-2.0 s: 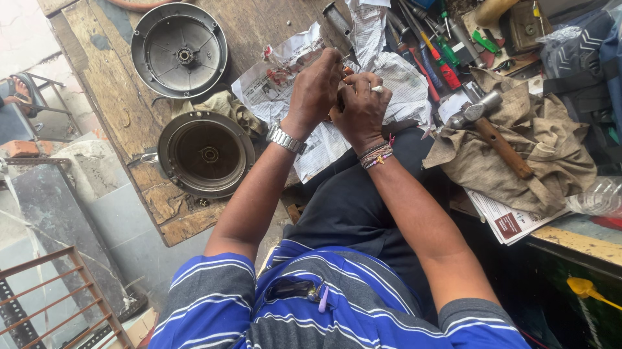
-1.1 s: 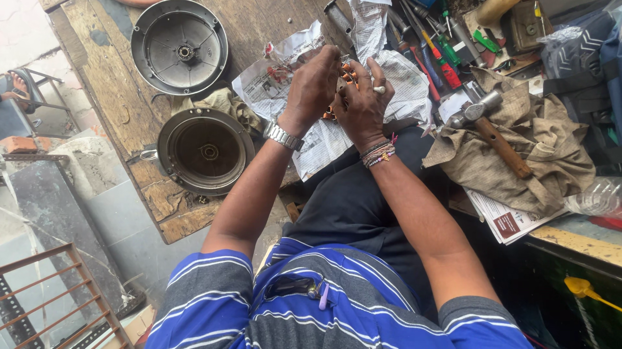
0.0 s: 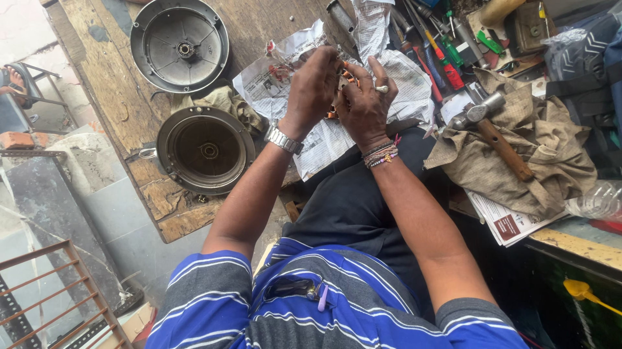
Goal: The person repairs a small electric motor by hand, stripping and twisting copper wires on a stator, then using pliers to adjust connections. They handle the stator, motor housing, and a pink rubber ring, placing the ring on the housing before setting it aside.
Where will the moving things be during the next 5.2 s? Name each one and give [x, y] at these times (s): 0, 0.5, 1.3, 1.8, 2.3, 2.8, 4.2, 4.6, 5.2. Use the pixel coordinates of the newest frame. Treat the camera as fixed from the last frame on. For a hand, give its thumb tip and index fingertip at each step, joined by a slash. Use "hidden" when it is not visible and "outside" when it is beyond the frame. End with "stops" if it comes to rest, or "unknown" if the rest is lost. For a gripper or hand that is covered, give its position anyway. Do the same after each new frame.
thin white wire sleeve: hidden hidden hidden hidden [357, 57] hidden hidden [367, 103] [372, 96]
left hand: [340, 63]/[337, 56] [341, 58]/[336, 51] [340, 58]/[336, 48] [341, 80]/[342, 71] [343, 72]/[342, 63] [343, 89]/[345, 69] [347, 79]/[347, 73] [345, 82]/[345, 72] [346, 76]/[344, 69]
right hand: [339, 91]/[345, 94] [341, 94]/[346, 95] [341, 97]/[344, 97] [345, 98]/[352, 101] [343, 96]/[350, 99] [338, 97]/[342, 88] [337, 96]/[345, 92] [340, 94]/[345, 90] [349, 102]/[341, 88]

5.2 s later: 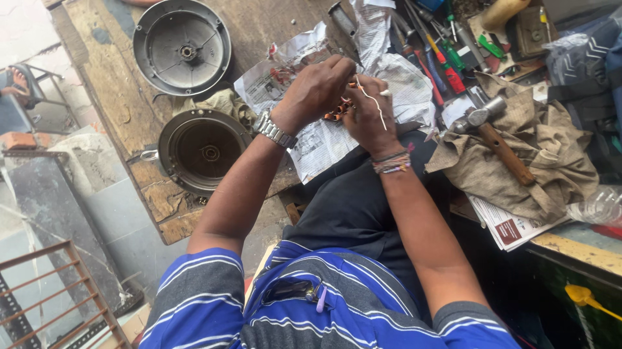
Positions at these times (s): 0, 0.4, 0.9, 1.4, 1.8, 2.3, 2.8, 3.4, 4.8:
thin white wire sleeve: [373, 99] [373, 100] [373, 97] [373, 98] [372, 99] [374, 110] [372, 86] [365, 117] [370, 66]

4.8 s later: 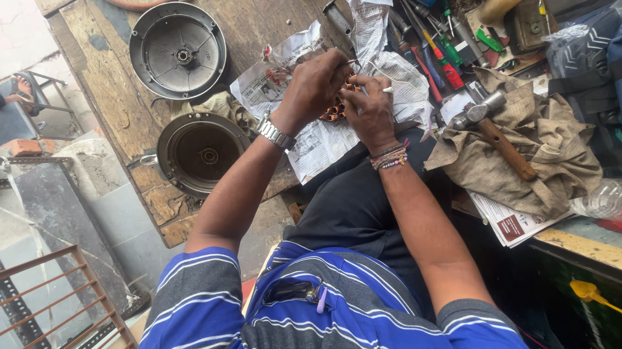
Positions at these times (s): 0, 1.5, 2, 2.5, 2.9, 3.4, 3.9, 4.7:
thin white wire sleeve: [367, 64] [385, 96] [363, 98] [350, 96] [350, 117] [374, 107] [380, 93] [410, 87]
left hand: [350, 69]/[340, 69] [337, 79]/[333, 74] [331, 109]/[335, 100] [322, 102]/[326, 100] [332, 100]/[330, 79] [344, 88]/[343, 80] [342, 76]/[338, 74] [353, 76]/[355, 70]
right hand: [345, 100]/[342, 93] [358, 87]/[361, 81] [342, 102]/[339, 93] [346, 101]/[340, 90] [329, 98]/[338, 95] [341, 101]/[342, 97] [338, 97]/[341, 96] [384, 84]/[387, 80]

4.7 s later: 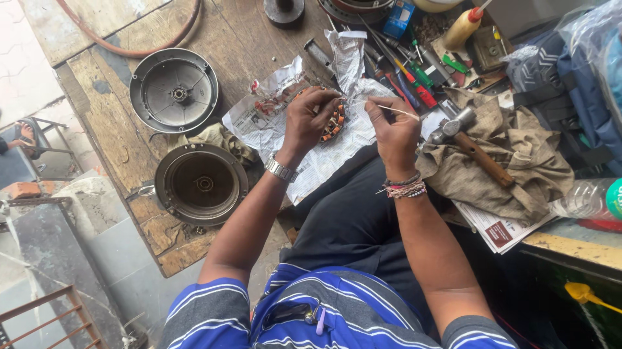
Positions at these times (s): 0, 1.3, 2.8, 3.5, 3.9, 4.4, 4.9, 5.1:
thin white wire sleeve: [389, 109] [366, 59] [366, 82] [370, 87] [372, 89] [376, 87] [378, 83] [388, 87]
right hand: [365, 107]/[368, 104] [346, 103]/[342, 89] [337, 103]/[342, 97] [344, 113]/[342, 108] [349, 110]/[349, 103] [353, 107]/[353, 92] [355, 87]/[356, 89] [355, 90]/[358, 91]

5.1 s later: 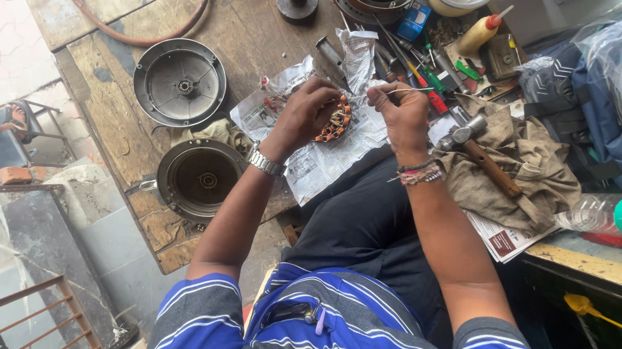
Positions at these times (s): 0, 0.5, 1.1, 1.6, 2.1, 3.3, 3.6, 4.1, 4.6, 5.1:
copper-wound motor stator: [326, 116] [327, 117] [325, 117] [325, 116] [323, 114] [381, 133] [403, 134] [394, 141] [391, 162] [391, 135]
thin white wire sleeve: [398, 90] [361, 124] [514, 70] hidden hidden hidden hidden hidden hidden hidden
crumpled newspaper sheet: [328, 148] [328, 148] [328, 148] [328, 148] [328, 148] [328, 148] [320, 112] [318, 106] [409, 8] [451, 72]
left hand: [338, 110]/[339, 99] [338, 104]/[338, 99] [337, 112]/[337, 101] [329, 103]/[327, 100] [312, 92]/[299, 72] [331, 136]/[318, 100] [347, 181]/[340, 139] [330, 144]/[328, 137] [414, 62]/[416, 61] [286, 100]/[278, 71]
right hand: [366, 91]/[368, 92] [346, 114]/[346, 122] [494, 52]/[493, 65] [375, 106]/[385, 91] [362, 114]/[369, 103] [431, 131]/[381, 101] [452, 137]/[399, 96] [443, 134]/[389, 96] [444, 150]/[375, 115] [439, 131]/[384, 98]

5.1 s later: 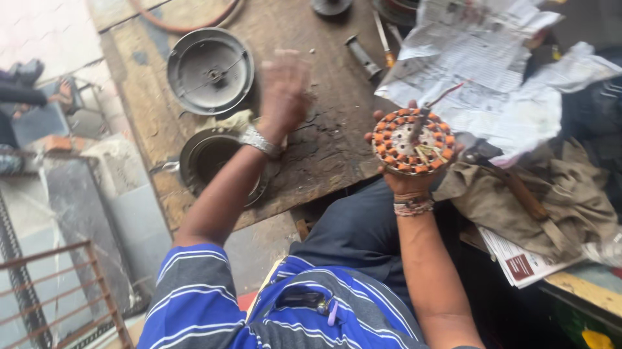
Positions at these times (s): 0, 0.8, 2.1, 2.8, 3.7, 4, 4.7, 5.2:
copper-wound motor stator: [413, 142] [412, 135] [387, 139] [382, 140] [385, 138] [387, 138] hidden hidden
ribbed silver motor housing: [210, 72] [284, 39] stops
yellow motor cover with dark interior: [222, 168] [222, 168] [331, 64] [351, 74] [367, 94] [368, 95] [392, 125] [380, 133]
left hand: [311, 96]/[306, 66] [303, 69]/[302, 73] [311, 76]/[305, 69] [323, 102]/[313, 101] [340, 118]/[332, 115] [339, 120]/[332, 115] [320, 134]/[326, 118] [331, 136]/[357, 138]
right hand: [466, 142]/[411, 103] [467, 136]/[413, 100] [406, 141]/[412, 106] [401, 132]/[393, 114] [408, 133]/[399, 110] [404, 135]/[403, 111] [435, 125]/[400, 96] [402, 134]/[391, 111]

